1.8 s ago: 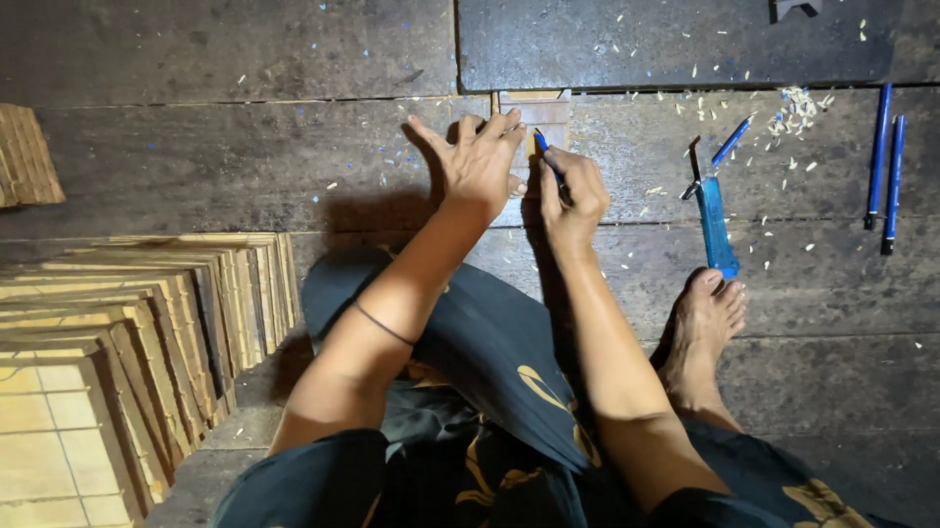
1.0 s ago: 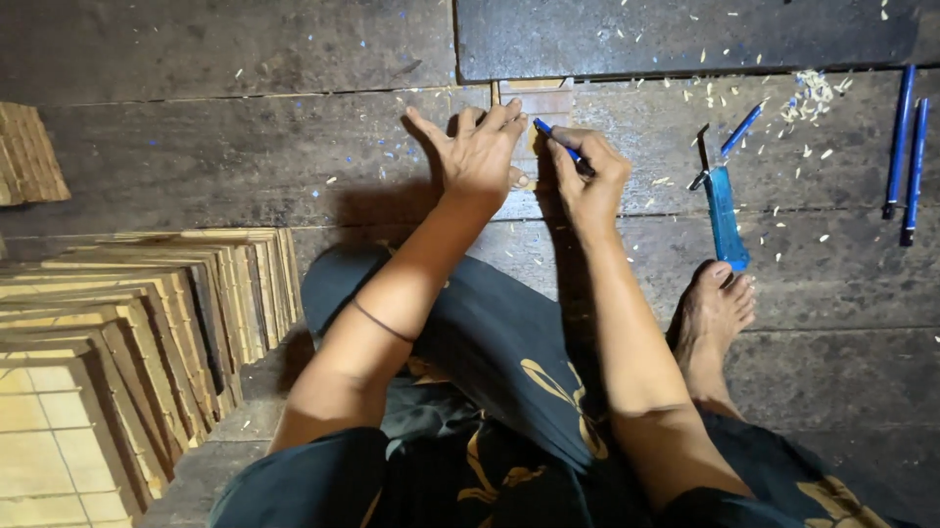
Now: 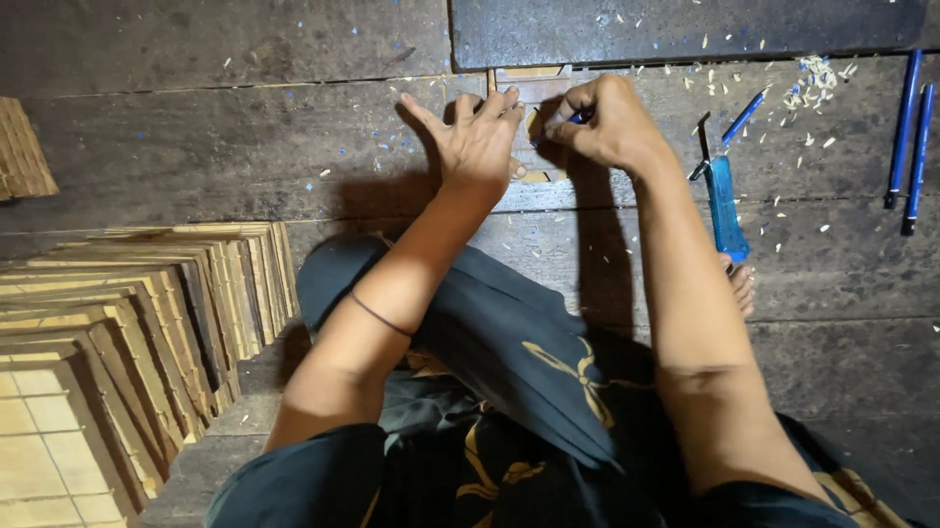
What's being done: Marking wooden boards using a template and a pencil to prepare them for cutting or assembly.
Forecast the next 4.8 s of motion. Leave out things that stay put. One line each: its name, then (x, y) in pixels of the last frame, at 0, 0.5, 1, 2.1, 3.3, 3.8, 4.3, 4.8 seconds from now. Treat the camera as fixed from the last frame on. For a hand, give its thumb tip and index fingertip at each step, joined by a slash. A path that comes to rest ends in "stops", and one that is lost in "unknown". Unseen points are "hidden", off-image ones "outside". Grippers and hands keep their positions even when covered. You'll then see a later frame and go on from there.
blue pencil: (577, 119) (544, 142) (537, 122) hidden (586, 120) (534, 231) (539, 230) (533, 211)
left hand: (504, 137)/(518, 112) (509, 159)/(523, 109) (515, 131)/(520, 112) (530, 138)/(530, 110) (517, 164)/(520, 110) stops
right hand: (556, 132)/(559, 130) (544, 161)/(547, 150) (520, 155)/(528, 137) (518, 135)/(523, 129) (591, 106)/(602, 105) (532, 227)/(531, 218) (526, 225)/(523, 218) (528, 218)/(526, 211)

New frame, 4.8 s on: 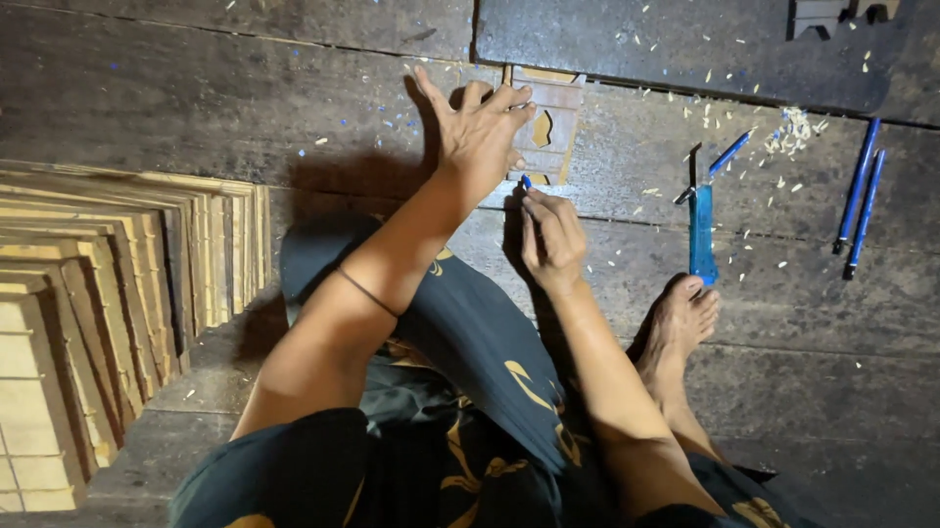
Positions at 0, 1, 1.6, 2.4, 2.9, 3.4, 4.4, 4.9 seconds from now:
blue pencil: (533, 202) hidden (700, 231) hidden hidden hidden hidden hidden
brown template with a central cutout: (543, 128) (567, 134) (678, 111) (628, 128) stops
small yellow wooden board: (540, 128) (540, 128) (584, 95) (559, 255) (197, 490) (119, 327) (111, 323) (60, 397)
left hand: (512, 155)/(529, 110) (536, 132)/(548, 106) (615, 132)/(577, 44) (582, 284)/(562, 154) (293, 434)/(202, 382) (203, 312)/(67, 280) (211, 297)/(81, 268) outside
right hand: (526, 209)/(527, 202) (567, 181)/(574, 146) (661, 156)/(684, 130) (619, 167)/(645, 152) (625, 114)/(643, 93) (644, 146)/(659, 129) (625, 159)/(635, 135) (608, 184)/(617, 160)

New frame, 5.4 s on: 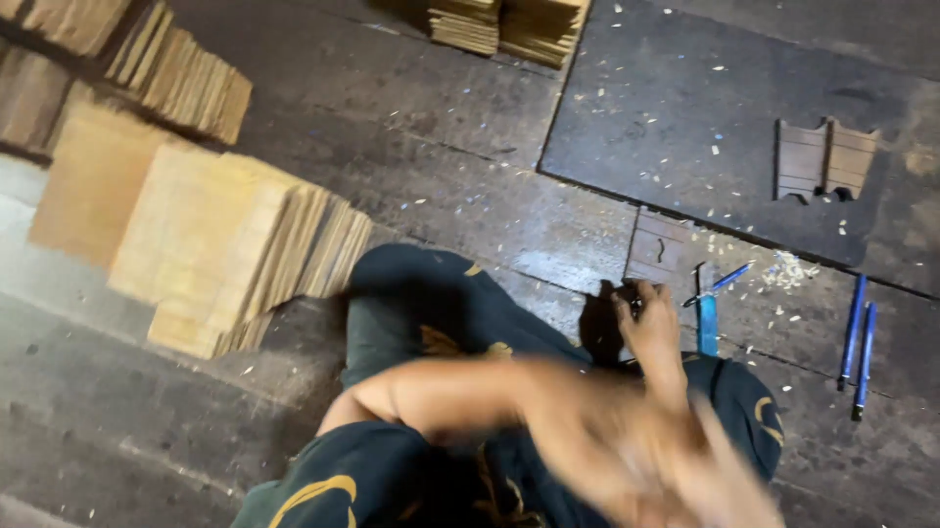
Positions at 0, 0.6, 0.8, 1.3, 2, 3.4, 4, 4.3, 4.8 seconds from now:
brown template with a central cutout: (658, 249) (658, 249) (658, 249) (658, 249) (658, 249) (603, 227) (550, 200) stops
small yellow wooden board: hidden outside outside (550, 199) (556, 215) (555, 199) (546, 197) stops
right hand: (620, 300)/(634, 293) (613, 306)/(628, 302) (614, 300)/(629, 292) (610, 223)/(622, 210) (587, 241)/(609, 229) (584, 258)/(626, 247) (538, 229)/(580, 215) (544, 237)/(571, 217) (669, 239)/(625, 227)

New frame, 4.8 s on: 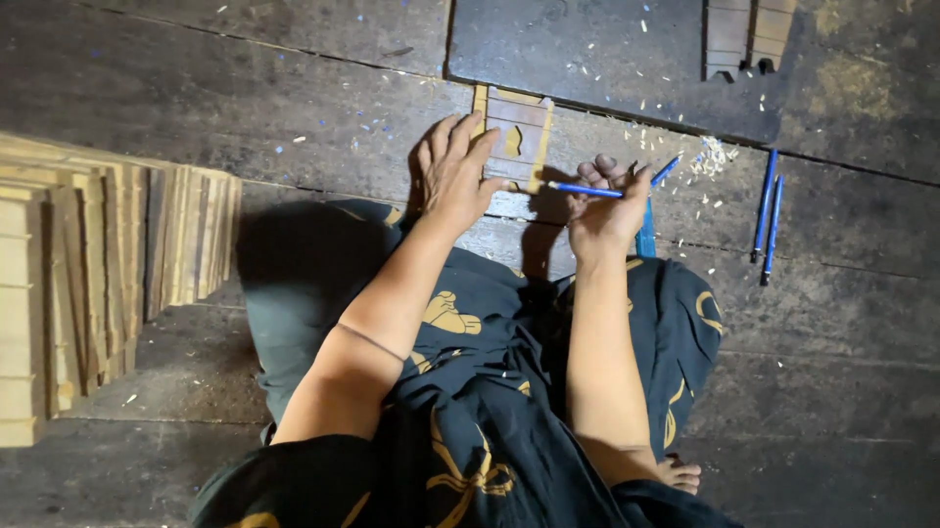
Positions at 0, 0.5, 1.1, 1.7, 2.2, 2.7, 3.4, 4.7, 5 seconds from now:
blue pencil: (586, 189) (566, 200) (525, 226) (560, 206) (558, 231) (552, 236) (534, 228) (519, 236) (515, 244)
knife with a blue handle: (646, 227) (646, 227) (648, 231) (731, 235) (681, 259) (693, 262) (691, 238) (693, 249) (694, 272)
left hand: (508, 185)/(499, 135) (538, 201)/(538, 178) (535, 195)/(543, 183) (556, 209)/(564, 194) (558, 222)/(560, 211) (552, 229)/(560, 228) (540, 213)/(549, 204) (537, 213)/(537, 199) (532, 211)/(541, 207)
right hand: (655, 169)/(606, 160) (612, 190)/(573, 178) (627, 235)/(655, 219) (698, 207)/(676, 201) (584, 240)/(591, 199) (574, 239)/(580, 201) (604, 219)/(605, 189) (590, 222)/(591, 186) (553, 238)/(563, 189)

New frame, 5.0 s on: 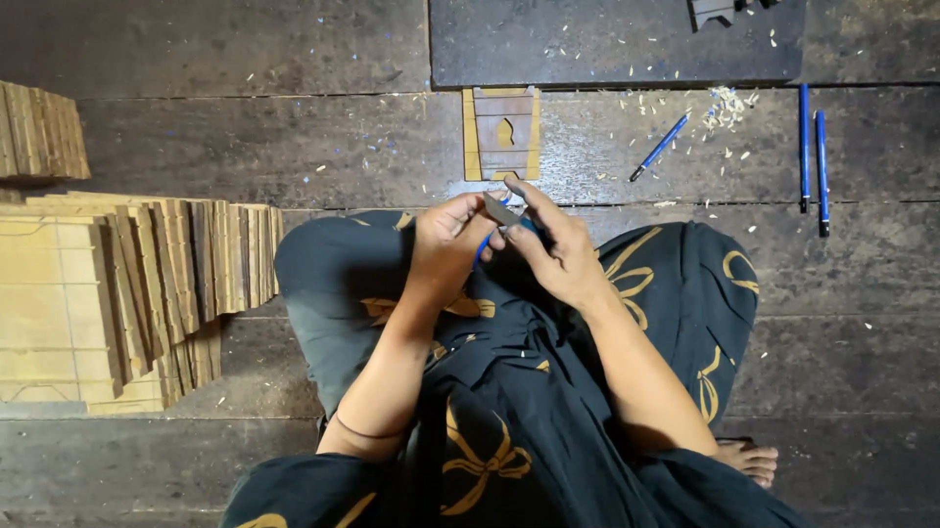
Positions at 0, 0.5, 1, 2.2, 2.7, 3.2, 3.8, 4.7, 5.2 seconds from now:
blue pencil: (486, 243) (515, 205) (520, 213) (516, 207) (496, 218) (490, 226) (484, 236) (567, 144) (564, 129)
knife with a blue handle: (520, 223) (533, 224) (547, 225) (532, 225) (591, 207) (528, 218) (623, 195) (610, 212) (610, 212)
left hand: (495, 209)/(506, 204) (498, 218)/(511, 223) (502, 223)/(514, 233) (500, 218)/(518, 222) (486, 215)/(500, 205) (504, 220)/(514, 227) (490, 202)/(501, 191) (507, 191)/(500, 143) (509, 191)/(497, 139)
right hand: (512, 230)/(507, 182) (518, 226)/(508, 188) (529, 228)/(519, 194) (519, 231)/(513, 193) (582, 204)/(574, 172) (519, 222)/(507, 189) (580, 174)/(600, 144) (557, 135)/(562, 127) (554, 119)/(559, 112)

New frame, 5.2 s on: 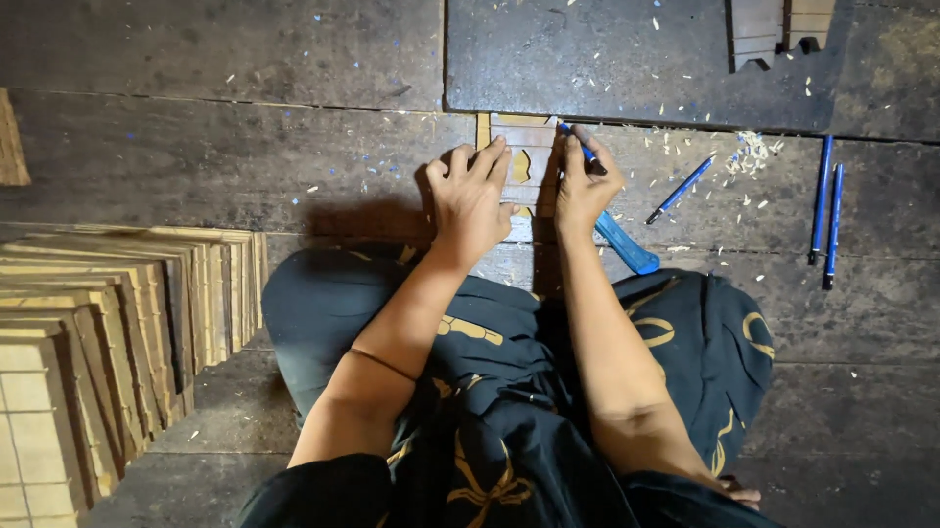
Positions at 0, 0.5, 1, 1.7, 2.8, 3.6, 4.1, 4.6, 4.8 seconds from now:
blue pencil: (582, 148) (586, 253) (586, 144) (514, 264) hidden (521, 239) (515, 241) (528, 243) (520, 239)
left hand: (516, 208)/(508, 152) (516, 208)/(509, 154) (519, 207)/(509, 154) (499, 136)/(491, 141) (484, 123)/(532, 5) (494, 127)/(498, 124) (499, 178)/(505, 137) (503, 189)/(506, 137) (505, 190)/(507, 138)
right hand: (573, 137)/(578, 129) (562, 240)/(569, 235) (579, 134)/(582, 126) (502, 259)/(500, 241) (469, 163)/(463, 133) (511, 239)/(510, 224) stops

